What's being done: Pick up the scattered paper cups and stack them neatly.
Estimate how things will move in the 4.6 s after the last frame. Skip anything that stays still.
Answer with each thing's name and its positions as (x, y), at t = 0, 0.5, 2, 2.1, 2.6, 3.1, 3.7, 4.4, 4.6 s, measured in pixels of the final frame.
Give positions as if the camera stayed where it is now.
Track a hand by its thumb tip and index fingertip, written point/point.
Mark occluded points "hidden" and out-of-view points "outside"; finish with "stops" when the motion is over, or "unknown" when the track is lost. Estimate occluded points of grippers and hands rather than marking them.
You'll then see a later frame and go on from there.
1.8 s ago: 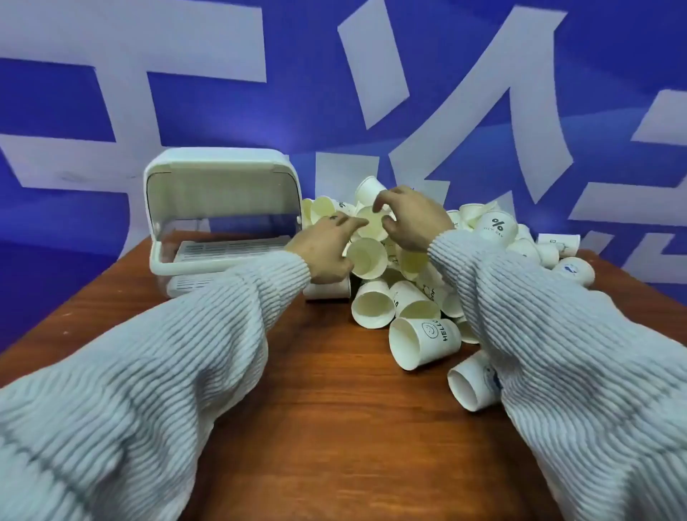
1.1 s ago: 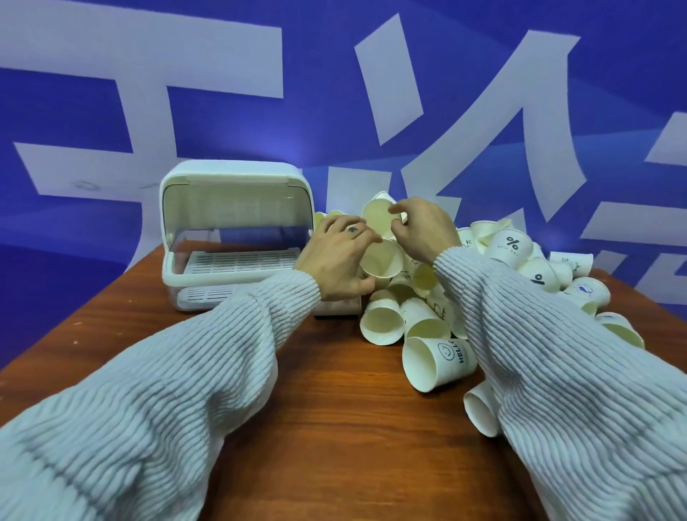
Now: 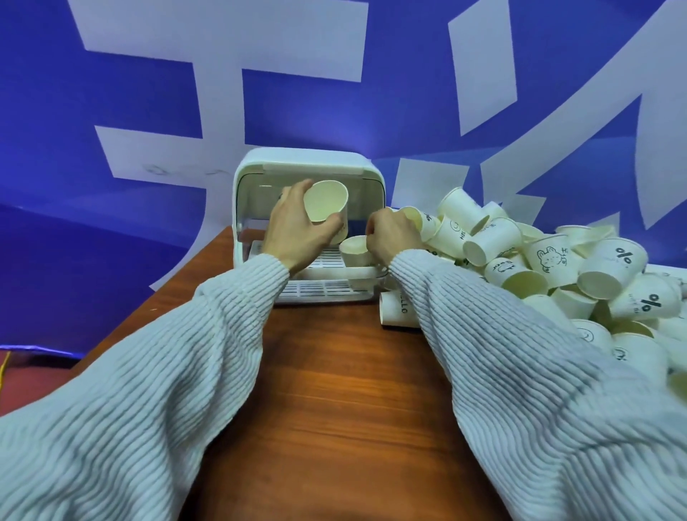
white paper cup: (326, 207) (362, 211) hidden hidden hidden hidden hidden hidden hidden
smiley HELLO paper cup: (397, 309) (397, 309) (397, 309) (413, 302) (343, 222) (317, 220) (353, 198) hidden hidden
white paper cup: (450, 328) (450, 328) (450, 328) (450, 324) (412, 218) (358, 241) hidden hidden hidden
left hand: (338, 213)/(312, 180) (372, 221)/(348, 181) (432, 304)/(430, 270) (433, 327)/(429, 275) (368, 232)/(324, 197) (335, 224)/(298, 190) (369, 215)/(340, 168) (383, 245)/(360, 226) (417, 288)/(416, 266)
right hand: (380, 234)/(371, 234) (417, 257)/(419, 262) (446, 325)/(450, 307) (454, 314)/(450, 302) (445, 206)/(438, 211) (385, 235)/(376, 231) (403, 221)/(397, 223) (453, 244)/(444, 245) (469, 265)/(460, 268)

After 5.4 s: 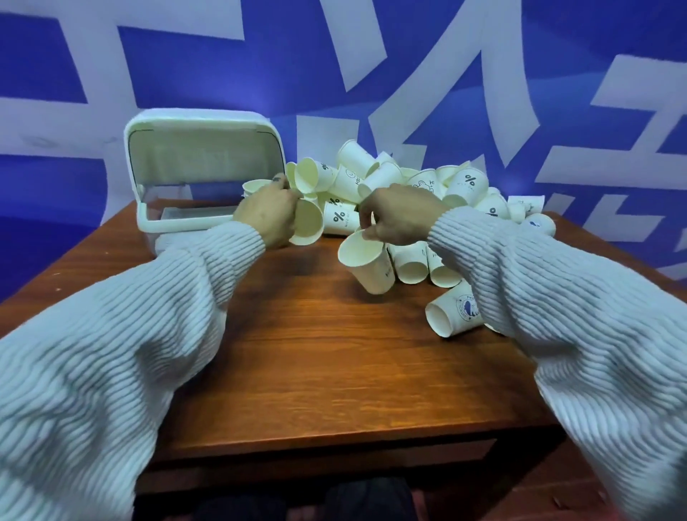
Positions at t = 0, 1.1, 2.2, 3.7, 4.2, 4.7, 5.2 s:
paper cup with percent sign: (304, 221) (211, 138) hidden hidden hidden hidden hidden
smiley HELLO paper cup: (367, 261) (259, 191) hidden hidden hidden hidden hidden
paper cup with blue logo: hidden hidden hidden (197, 115) (205, 150) (245, 141) hidden
paper cup with percent sign: hidden hidden hidden (259, 151) (250, 185) hidden hidden
left hand: (288, 211)/(299, 200) (178, 126)/(186, 116) (267, 165)/(267, 159) (218, 132)/(168, 119) (210, 163)/(172, 108) (260, 161)/(229, 118) (277, 177)/(249, 170)
right hand: (364, 231)/(366, 231) (284, 183)/(277, 184) (322, 222)/(313, 203) (267, 152)/(261, 147) (271, 191)/(251, 191) (306, 165)/(299, 161) (315, 220)/(309, 190)

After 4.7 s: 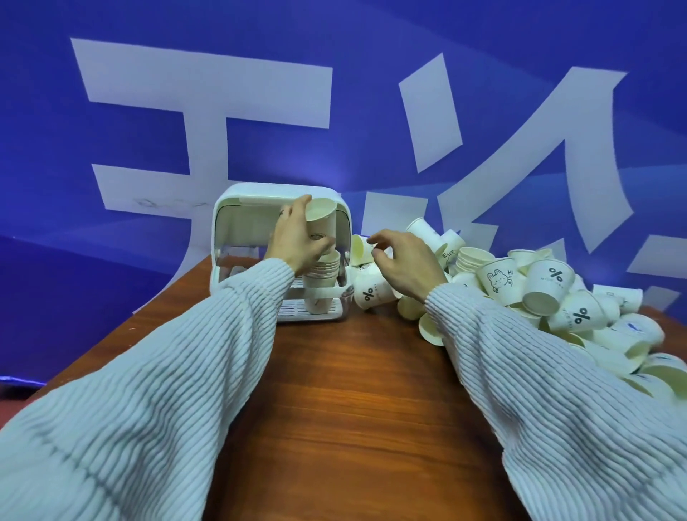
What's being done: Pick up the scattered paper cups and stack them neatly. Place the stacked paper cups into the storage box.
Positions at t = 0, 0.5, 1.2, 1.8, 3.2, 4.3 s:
white paper cup with black print: (372, 289) (373, 289) (387, 255) (331, 240) (324, 249) hidden
white paper cup: hidden hidden (400, 327) (389, 313) hidden hidden
left hand: (331, 240)/(308, 198) (346, 256)/(318, 243) (398, 237)/(371, 223) (344, 229)/(314, 212) (333, 250)/(330, 235) (404, 288)/(386, 242)
right hand: (377, 248)/(369, 242) (377, 300)/(373, 267) (407, 254)/(403, 252) (396, 289)/(396, 287) (366, 230)/(367, 237) (459, 288)/(441, 272)

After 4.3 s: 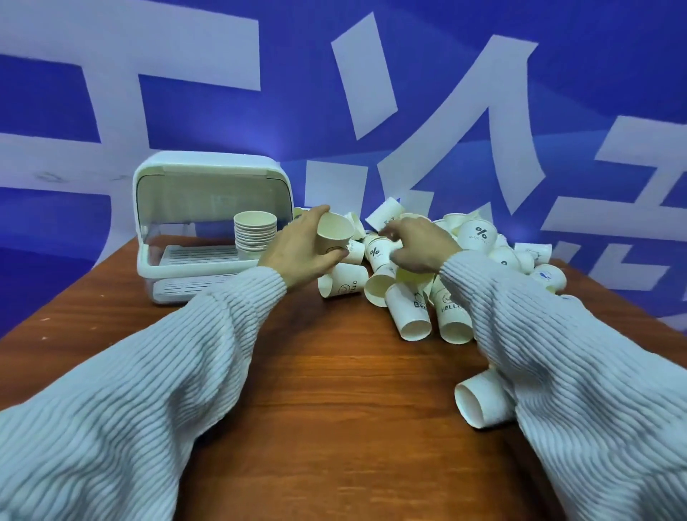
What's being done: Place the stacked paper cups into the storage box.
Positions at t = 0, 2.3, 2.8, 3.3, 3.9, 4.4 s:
paper cup with bear print: (409, 310) (409, 310) (387, 290) (366, 270) (173, 175) (159, 185)
white paper cup with blue print: (485, 399) (485, 399) (466, 368) (446, 334) (280, 167) (234, 190)
left hand: (345, 253)/(326, 209) (349, 248)/(333, 231) unknown
right hand: (398, 250)/(381, 236) (374, 254)/(370, 256) unknown

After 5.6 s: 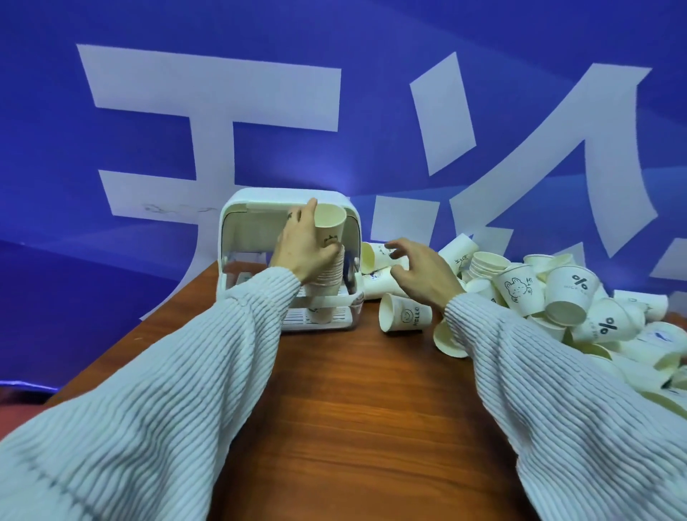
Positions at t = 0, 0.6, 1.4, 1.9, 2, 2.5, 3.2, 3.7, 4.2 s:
smiley HELLO paper cup: (405, 314) (395, 298) (366, 261) (275, 222) (269, 223) (298, 204) (329, 240) hidden hidden
white paper cup: (451, 337) (451, 337) (450, 329) (334, 215) (327, 227) hidden hidden hidden hidden
left hand: (338, 243)/(314, 201) (359, 263)/(347, 230) (381, 280)/(360, 235) (285, 219)/(261, 203) (278, 221)/(255, 205) (308, 200)/(288, 180) (340, 248)/(321, 213) (335, 287)/(320, 256) (359, 315)/(351, 264)
right hand: (397, 268)/(388, 247) (411, 288)/(409, 285) (450, 306)/(448, 303) (362, 208)/(354, 196) (349, 218)/(341, 212) (338, 225)/(336, 230) (387, 274)/(396, 259) (396, 300)/(390, 276) (387, 277)/(379, 280)

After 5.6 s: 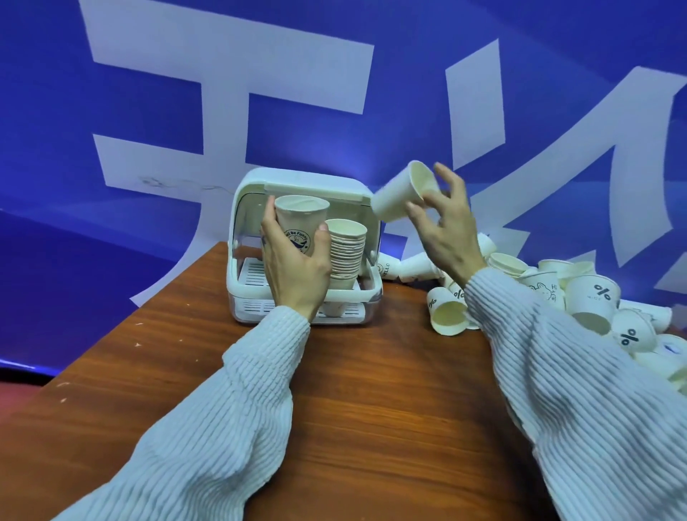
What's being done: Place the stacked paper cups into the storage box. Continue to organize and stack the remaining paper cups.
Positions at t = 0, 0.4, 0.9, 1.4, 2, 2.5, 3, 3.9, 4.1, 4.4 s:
paper cup with round dark logo: (301, 222) (301, 223) (341, 178) (360, 216) hidden hidden hidden hidden hidden hidden
white paper cup: (405, 191) (343, 230) hidden hidden hidden hidden hidden hidden hidden hidden
stack of paper cups: (343, 263) (343, 263) (343, 263) (343, 263) (359, 243) (360, 238) (380, 245) stops
paper cup with percent sign: (448, 312) (448, 312) (448, 312) (448, 312) (448, 312) (448, 312) (436, 307) (429, 305) (383, 258) (320, 228)
smiley HELLO paper cup: (517, 333) (517, 333) (517, 333) (517, 333) (517, 333) (517, 333) (517, 333) (463, 336) (443, 285) (368, 254)
left hand: (325, 224)/(274, 196) (323, 228)/(272, 198) (355, 192)/(323, 153) (373, 221)/(349, 198) (375, 241)/(337, 221) (374, 238)/(324, 215) (420, 330)/(424, 277) (441, 334)/(425, 285) (410, 278)/(374, 241) (344, 220)/(304, 213)
right hand: (411, 205)/(409, 203) (336, 248)/(352, 249) (376, 234)/(381, 208) (431, 260)/(433, 241) (386, 302)/(390, 279) (402, 300)/(403, 279) (455, 306)/(448, 297) (460, 327)/(470, 308) (457, 282)/(455, 281) (373, 264)/(365, 258)

